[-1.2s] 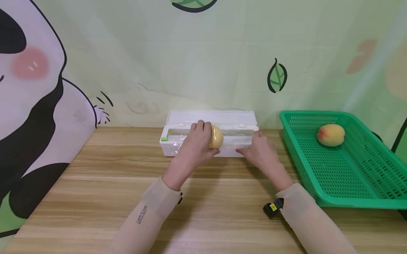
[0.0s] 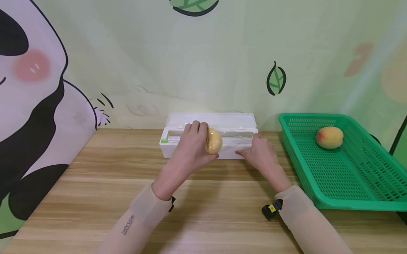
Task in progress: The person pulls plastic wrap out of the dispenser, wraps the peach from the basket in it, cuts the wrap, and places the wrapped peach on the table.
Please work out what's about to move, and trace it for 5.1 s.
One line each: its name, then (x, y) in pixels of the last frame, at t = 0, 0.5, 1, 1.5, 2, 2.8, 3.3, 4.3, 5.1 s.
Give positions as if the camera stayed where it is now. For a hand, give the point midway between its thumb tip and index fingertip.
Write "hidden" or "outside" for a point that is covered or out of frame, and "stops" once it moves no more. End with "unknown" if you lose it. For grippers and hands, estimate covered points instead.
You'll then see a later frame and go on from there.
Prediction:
yellow peach: (210, 141) (210, 145) (211, 147) (210, 154) (210, 162) (209, 178) (206, 186) (208, 205) (210, 215)
clear plastic wrap sheet: (225, 142) (225, 144) (225, 145) (224, 150) (222, 154) (216, 161) (213, 165) (209, 174) (209, 178)
left hand: (210, 143) (209, 146) (210, 149) (210, 155) (210, 164) (209, 176) (207, 184) (210, 201) (211, 208)

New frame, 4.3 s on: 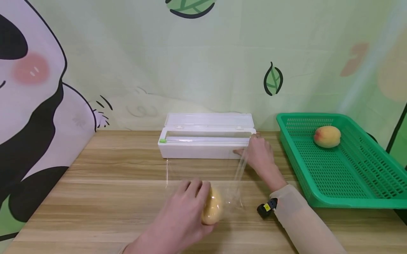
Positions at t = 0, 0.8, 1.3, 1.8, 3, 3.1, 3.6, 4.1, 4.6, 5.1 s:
yellow peach: (207, 205) (208, 215) (209, 219) (212, 218) (211, 206) (210, 206) (210, 202) (210, 197) (210, 193) (210, 189)
left hand: (209, 201) (209, 208) (210, 213) (212, 212) (212, 201) (211, 200) (212, 193) (209, 195) (208, 187) (209, 184)
right hand: (239, 143) (238, 144) (237, 144) (239, 142) (233, 205) (234, 203) (238, 192) (238, 192) (242, 195) (242, 192)

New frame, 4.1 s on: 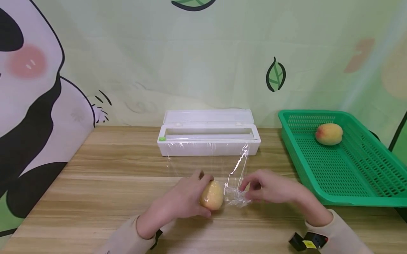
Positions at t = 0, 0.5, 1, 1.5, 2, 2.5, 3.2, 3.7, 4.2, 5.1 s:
yellow peach: (211, 195) (211, 190) (210, 187) (210, 184) (210, 181) (209, 177) (210, 175) (210, 175) (210, 174) (209, 171)
clear plastic wrap sheet: (209, 169) (211, 168) (213, 167) (214, 165) (214, 164) (214, 162) stops
left hand: (210, 192) (208, 185) (210, 181) (208, 175) (207, 173) (208, 165) (211, 172) (210, 172) (207, 170) (209, 168)
right hand: (238, 189) (243, 193) (243, 190) (237, 188) (242, 186) (243, 182) (230, 171) (235, 169) (253, 167) (231, 168)

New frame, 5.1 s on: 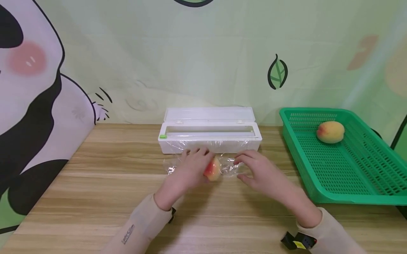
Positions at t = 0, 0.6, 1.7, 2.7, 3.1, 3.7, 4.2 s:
yellow peach: (210, 169) (210, 166) (211, 161) (212, 154) (212, 150) (212, 146) (213, 142)
clear plastic wrap sheet: (216, 158) (214, 153) (214, 150) (213, 147) (214, 145) (215, 142) (215, 140)
left hand: (210, 166) (209, 163) (210, 153) (208, 153) (207, 148) (208, 143) (209, 144)
right hand: (231, 166) (212, 164) (209, 157) (211, 148) (213, 144) (213, 144) (215, 136)

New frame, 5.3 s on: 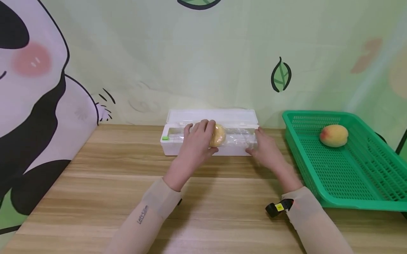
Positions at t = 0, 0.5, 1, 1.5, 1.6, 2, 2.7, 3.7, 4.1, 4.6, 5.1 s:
yellow peach: (214, 135) (213, 136) (212, 135) (211, 138) (211, 139) (212, 144) (212, 155) (212, 172) (212, 173) (213, 171) (211, 166)
clear plastic wrap sheet: (227, 138) (227, 137) (226, 137) (225, 140) (225, 140) (225, 143) (225, 153) (219, 165) (218, 164) (217, 162) (216, 161)
left hand: (213, 138) (212, 137) (211, 138) (209, 140) (210, 141) (211, 144) (211, 157) (212, 172) (212, 173) (212, 169) (212, 164)

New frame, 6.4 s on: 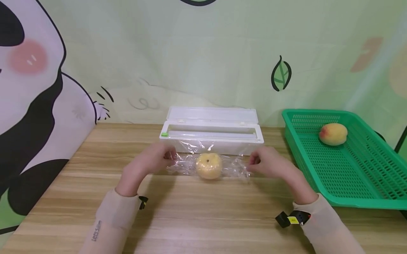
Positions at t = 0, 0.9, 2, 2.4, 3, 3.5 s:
left hand: (175, 159) (174, 161) (177, 156) (166, 147) (169, 135) (169, 135)
right hand: (244, 165) (245, 159) (253, 151) (245, 149) (216, 136) (193, 134)

